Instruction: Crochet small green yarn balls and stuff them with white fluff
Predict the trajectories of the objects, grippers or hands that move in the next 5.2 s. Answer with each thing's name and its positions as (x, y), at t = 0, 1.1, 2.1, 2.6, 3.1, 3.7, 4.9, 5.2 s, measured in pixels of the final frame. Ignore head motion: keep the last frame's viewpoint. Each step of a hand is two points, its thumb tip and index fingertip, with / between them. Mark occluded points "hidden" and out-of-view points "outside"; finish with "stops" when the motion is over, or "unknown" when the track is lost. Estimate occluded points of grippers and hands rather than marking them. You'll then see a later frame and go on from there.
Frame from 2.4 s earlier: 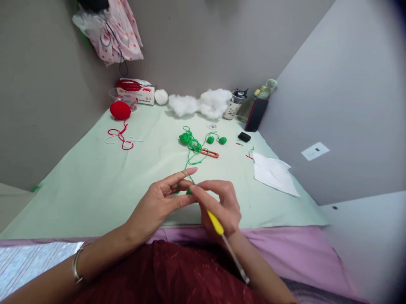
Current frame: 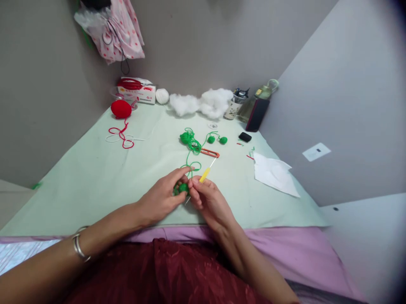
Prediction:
yellow-handled crochet hook: (204, 177) (203, 178) (226, 179) (216, 171) (226, 166) (248, 183) (250, 197) (254, 189)
small green crocheted ball: (183, 189) (182, 181) (201, 177) (202, 183) (209, 185) (211, 171) (200, 174) (201, 175)
left hand: (187, 191)/(196, 170) (181, 183)/(189, 170) (198, 170)/(203, 162) (129, 125)/(133, 136) (128, 83)/(159, 133) (204, 181)/(203, 148) (205, 181)/(198, 148) (207, 183)/(201, 151)
right hand: (191, 178)/(190, 188) (192, 178)/(191, 183) (206, 173)/(197, 165) (202, 166)/(188, 172) (207, 164)/(190, 171) (221, 162)/(209, 155) (218, 177)/(212, 170) (224, 175)/(220, 170)

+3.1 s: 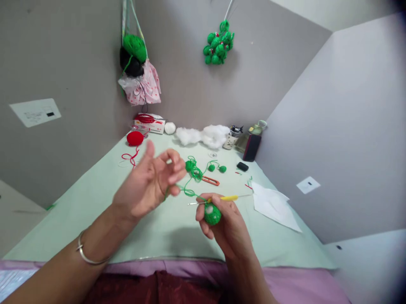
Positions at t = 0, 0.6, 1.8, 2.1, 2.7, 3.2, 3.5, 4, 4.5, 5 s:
yellow-handled crochet hook: (226, 198) (244, 215) (246, 227) (249, 220) (257, 207) (225, 260) (253, 237) (245, 206) (255, 211) (241, 200)
small green crocheted ball: (213, 215) (214, 201) (204, 204) (205, 204) (206, 211) (205, 210) (207, 214) (204, 212) (201, 207) (203, 214)
left hand: (162, 140)/(176, 171) (207, 210)/(206, 181) (209, 210)/(202, 181) (210, 212)/(205, 183) (208, 218)/(211, 193) (209, 215)/(209, 191) (212, 219)/(209, 187) (209, 218)/(208, 186) (205, 211)/(208, 191) (209, 222)/(211, 194)
right hand: (211, 195)/(196, 200) (222, 194)/(212, 187) (219, 207)/(214, 201) (225, 205)/(221, 202) (234, 207)/(224, 212) (211, 221)/(202, 216) (220, 216)/(216, 212) (233, 203)/(222, 208) (237, 206)/(228, 206) (230, 200)/(220, 204)

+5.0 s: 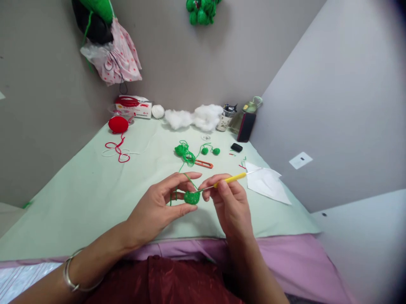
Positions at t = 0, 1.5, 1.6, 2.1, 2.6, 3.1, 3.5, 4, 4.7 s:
yellow-handled crochet hook: (231, 180) (248, 210) (263, 194) (247, 194) (246, 193) (246, 193) (246, 193) (244, 197) (241, 198)
left hand: (198, 205)/(200, 176) (194, 203)/(194, 170) (193, 202)/(191, 168) (192, 197)/(193, 183) (192, 197)/(194, 185) (191, 197)/(194, 185) (192, 198)/(195, 187) (192, 201)/(196, 188) (196, 206)/(195, 171)
right hand: (220, 180)/(209, 185) (221, 195)/(214, 192) (235, 189)/(228, 188) (223, 190)/(215, 190) (223, 189)/(215, 189) (223, 189)/(215, 189) (223, 190)/(215, 190) (219, 192)/(210, 192) (215, 192)/(208, 191)

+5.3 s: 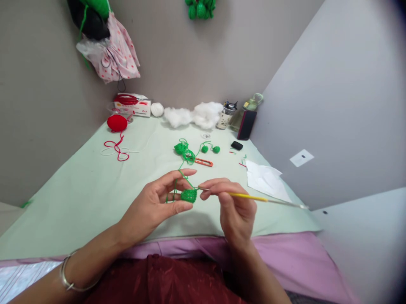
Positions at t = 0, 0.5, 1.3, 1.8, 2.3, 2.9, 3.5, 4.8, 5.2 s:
yellow-handled crochet hook: (247, 197) (240, 215) (235, 183) (244, 189) (232, 192) (231, 179) (228, 181) (243, 226) (239, 190)
left hand: (194, 204)/(195, 174) (192, 199)/(193, 172) (194, 205)/(196, 171) (190, 195)/(197, 175) (196, 205)/(196, 173) (187, 197)/(201, 178) (197, 209)/(200, 176) (199, 202)/(200, 175) (196, 209)/(197, 174)
right hand: (221, 193)/(210, 194) (206, 201)/(195, 201) (219, 187)/(211, 189) (225, 185)/(216, 188) (209, 189)/(200, 189) (222, 178)/(215, 186) (216, 183)/(208, 189) (213, 207)/(204, 205) (220, 195)/(214, 197)

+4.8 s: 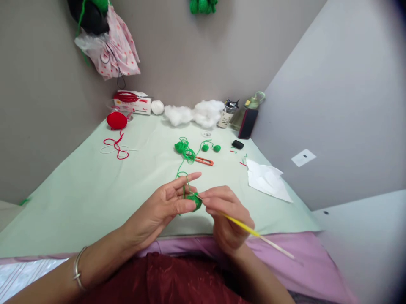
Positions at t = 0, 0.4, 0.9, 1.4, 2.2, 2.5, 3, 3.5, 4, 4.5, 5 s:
yellow-handled crochet hook: (244, 227) (241, 190) (236, 232) (245, 199) (229, 200) (231, 200) (233, 191) (231, 228) (228, 247) (240, 201) (242, 226)
small green crocheted ball: (193, 201) (189, 203) (192, 203) (188, 205) (189, 209) (190, 205) (187, 207) (186, 204) (191, 203) (192, 205) (188, 200)
left hand: (199, 202)/(201, 174) (196, 208)/(198, 173) (199, 206)/(199, 175) (191, 209)/(203, 183) (193, 212)/(204, 187) (196, 215)/(201, 185) (196, 214)/(200, 186) (195, 208)/(198, 184) (194, 204)/(195, 177) (197, 209)/(195, 174) (193, 201)/(191, 172)
right hand: (214, 207)/(204, 205) (221, 195)/(214, 196) (203, 207)/(195, 204) (222, 201)/(215, 201) (212, 201)/(205, 203) (208, 199)/(201, 200) (215, 196)/(206, 201) (201, 209)/(190, 208) (204, 212)/(192, 209) (219, 199)/(210, 199) (212, 207)/(202, 205)

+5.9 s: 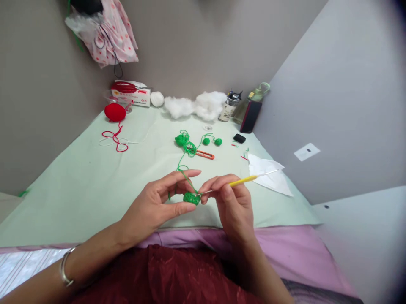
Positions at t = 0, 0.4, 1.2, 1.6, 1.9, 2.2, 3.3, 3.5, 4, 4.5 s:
yellow-handled crochet hook: (240, 182) (239, 223) (245, 194) (229, 182) (220, 183) (228, 181) (230, 201) (232, 198) (237, 186) (215, 245)
left hand: (196, 204)/(199, 172) (195, 200)/(197, 172) (194, 204)/(200, 172) (194, 206)/(205, 175) (192, 204)/(201, 176) (195, 204)/(198, 171) (201, 211)/(197, 168) (198, 203)/(200, 172) (198, 204)/(197, 171) (197, 198)/(190, 166)
right hand: (224, 185)/(213, 191) (206, 204)/(194, 203) (219, 193)/(212, 194) (216, 185)/(211, 191) (212, 182)/(208, 186) (213, 183)/(208, 186) (202, 198)/(195, 196) (205, 195)/(200, 194) (218, 189)/(208, 192) (199, 208)/(186, 204)

